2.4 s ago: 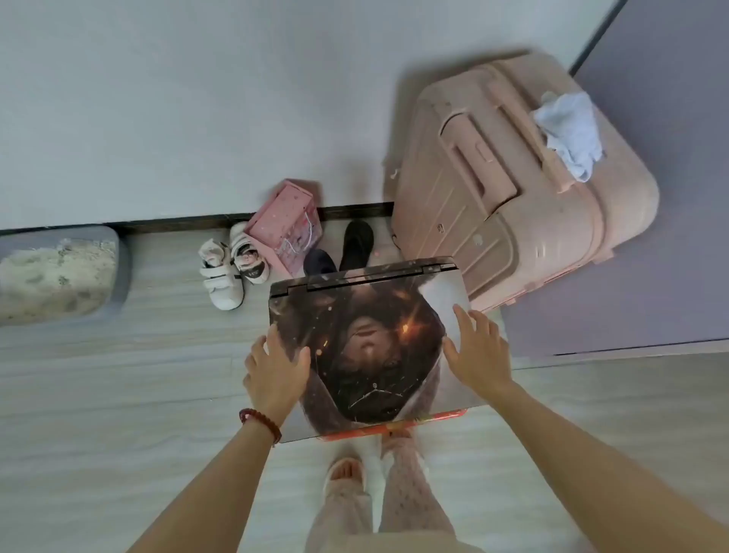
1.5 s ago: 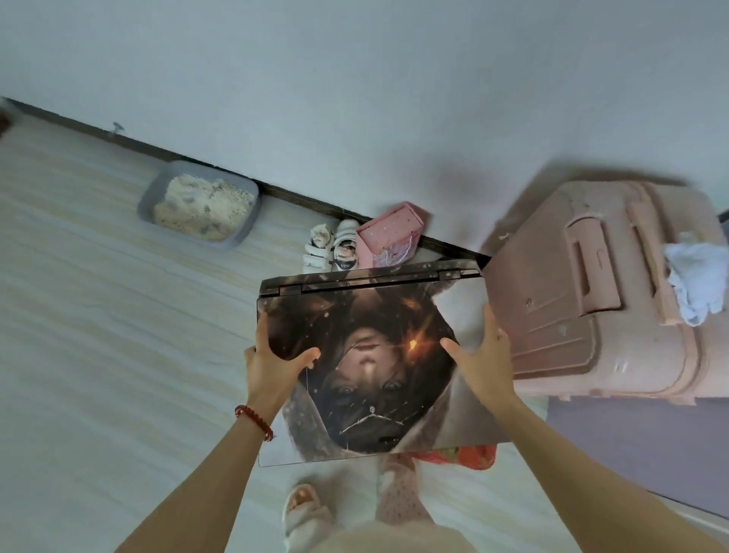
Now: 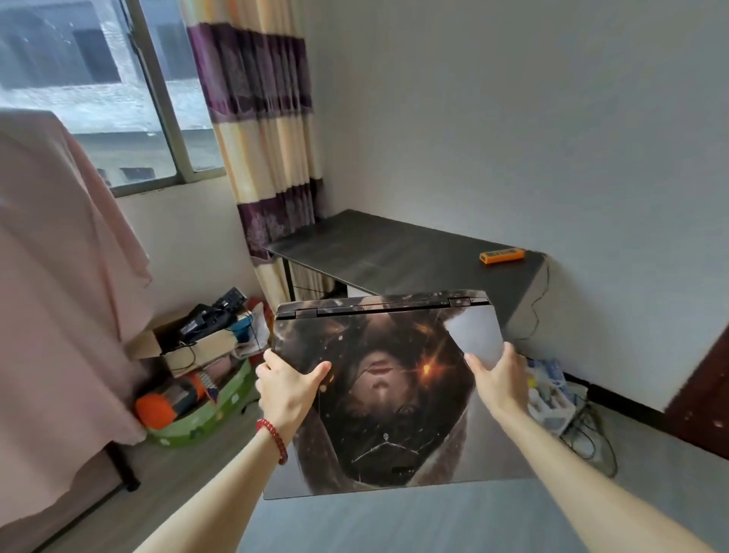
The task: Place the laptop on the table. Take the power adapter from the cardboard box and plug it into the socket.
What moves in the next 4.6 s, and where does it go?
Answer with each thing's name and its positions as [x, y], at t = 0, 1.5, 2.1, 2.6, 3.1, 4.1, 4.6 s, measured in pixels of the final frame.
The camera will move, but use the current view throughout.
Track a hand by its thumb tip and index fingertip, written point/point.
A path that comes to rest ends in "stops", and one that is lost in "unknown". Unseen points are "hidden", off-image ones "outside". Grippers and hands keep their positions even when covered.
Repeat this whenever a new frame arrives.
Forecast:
laptop with printed portrait lid: [391, 391] [372, 233] [377, 242] [378, 243] [379, 241] hidden hidden
black power adapter with cables: hidden hidden hidden hidden hidden [193, 277] [188, 310]
left hand: [327, 359]/[270, 351] [364, 231]/[354, 228] [370, 243]/[361, 238] [370, 244]/[359, 238] [369, 242]/[363, 237] [204, 278]/[206, 281] [184, 318]/[179, 322]
right hand: [469, 353]/[505, 344] [402, 241]/[411, 245] [406, 251]/[418, 255] [408, 253]/[422, 256] [405, 251]/[421, 249] [233, 268]/[231, 273] [203, 320]/[203, 308]

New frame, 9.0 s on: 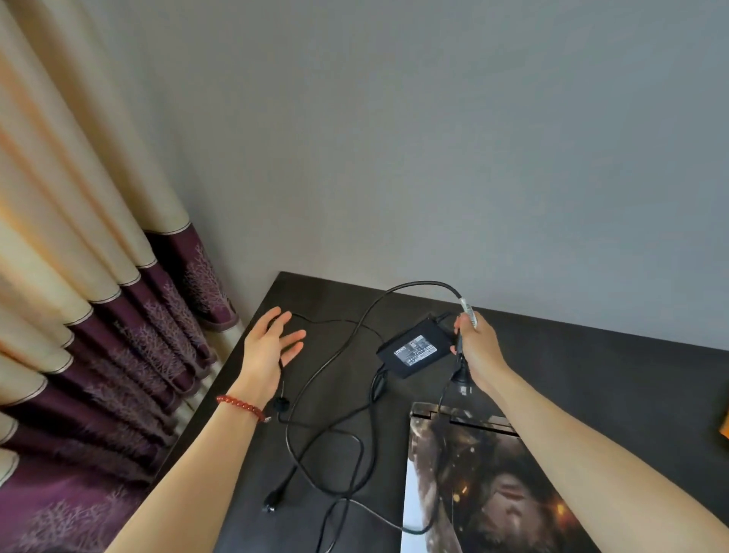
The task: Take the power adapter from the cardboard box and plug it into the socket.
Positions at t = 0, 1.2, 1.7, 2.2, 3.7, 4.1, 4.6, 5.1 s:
black power adapter with cables: [416, 349] [421, 346] [415, 351] [390, 358] [443, 343] [437, 345] [445, 343] [438, 345]
left hand: [283, 319]/[281, 306] [285, 407]/[274, 396] [274, 475]/[264, 455] [281, 391]/[283, 388] [519, 371]/[516, 354] [511, 382]/[505, 380] [512, 385]/[503, 388] [510, 389]/[505, 392]
right hand: [464, 317]/[455, 328] [444, 366]/[450, 345] [370, 427]/[361, 422] [356, 298]/[351, 295] [530, 364]/[520, 365] [517, 392]/[514, 395] [516, 393]/[505, 395] [522, 407]/[514, 415]

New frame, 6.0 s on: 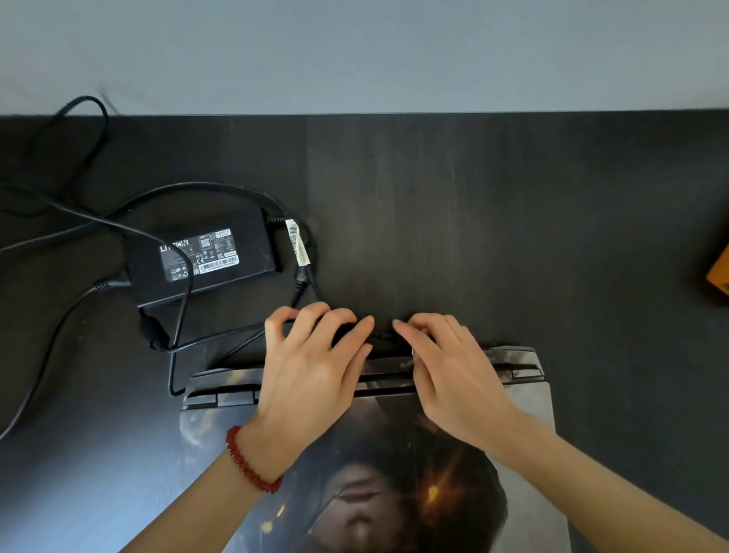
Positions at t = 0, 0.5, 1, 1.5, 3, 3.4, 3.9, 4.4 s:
black power adapter with cables: [199, 255] [199, 258] [198, 258] [198, 258] [368, 194] [465, 194] [535, 197] [570, 199]
left hand: [361, 341]/[365, 321] [347, 340]/[343, 309] [369, 352]/[367, 326] [394, 392]/[368, 343] [424, 235]/[467, 163] outside outside outside
right hand: [415, 368]/[399, 333] [399, 342]/[387, 330] [410, 330]/[394, 322] [440, 337]/[402, 335] [710, 241]/[678, 244] outside outside outside

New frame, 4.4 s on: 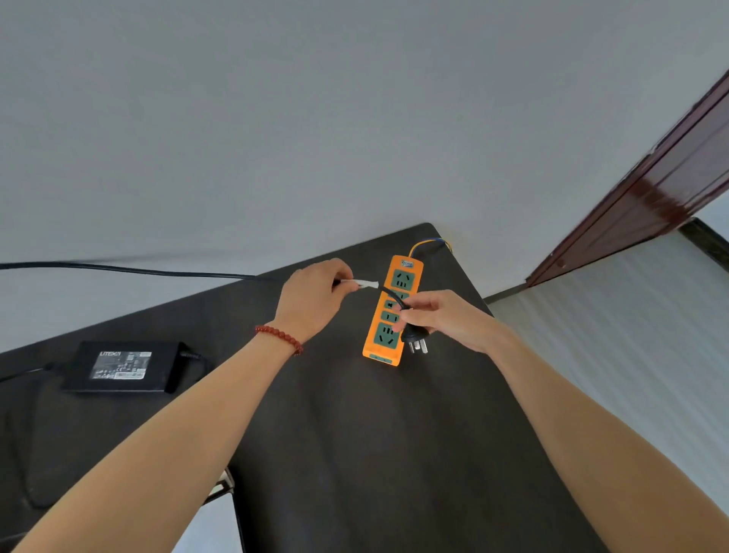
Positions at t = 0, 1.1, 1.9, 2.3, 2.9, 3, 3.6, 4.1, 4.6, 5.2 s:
black power adapter with cables: [123, 366] [118, 367] [117, 368] [115, 367] [114, 368] [114, 369] [103, 376] [104, 375] stops
left hand: [353, 276]/[351, 278] [321, 262]/[329, 261] [319, 259]/[328, 260] [312, 262]/[324, 263] [322, 269]/[329, 268] [316, 275]/[322, 272] [326, 367]/[334, 358] [343, 406]/[355, 398] [324, 390]/[334, 375] [301, 422]/[301, 412]
right hand: [399, 315]/[392, 318] [394, 299]/[396, 298] [389, 298]/[401, 296] [386, 302]/[400, 303] [399, 298]/[401, 295] [395, 296]/[400, 290] [392, 326]/[386, 306] [411, 310]/[410, 307] [398, 314]/[402, 313] [393, 318]/[405, 307]

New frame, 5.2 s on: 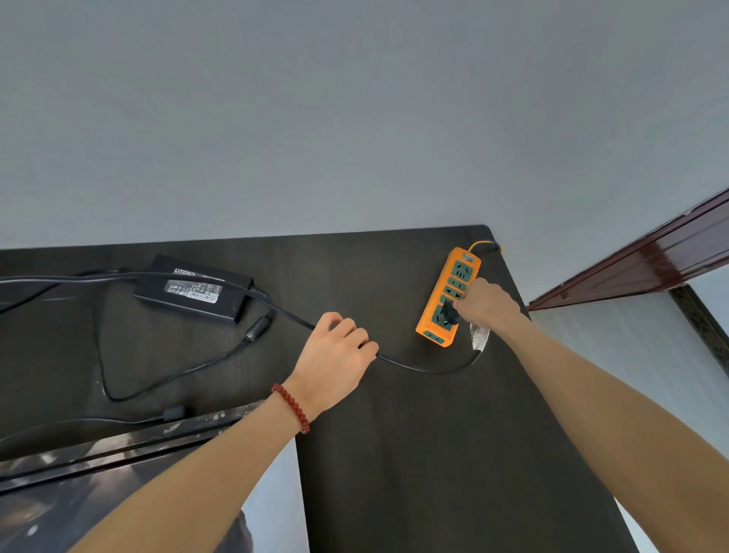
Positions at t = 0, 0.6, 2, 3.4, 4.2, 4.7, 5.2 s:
black power adapter with cables: [194, 287] [195, 285] [209, 280] [212, 290] [176, 290] [178, 287] [171, 270]
left hand: [366, 375]/[370, 365] [340, 380]/[353, 369] [361, 379]/[368, 366] [334, 350]/[331, 326] [111, 364]/[103, 365] [145, 377]/[162, 338] [64, 406]/[81, 369]
right hand: [455, 302]/[465, 296] [450, 307]/[458, 305] [441, 312]/[450, 303] [439, 333]/[452, 285] [218, 326]/[229, 319] [238, 358]/[216, 323] [196, 379]/[195, 339]

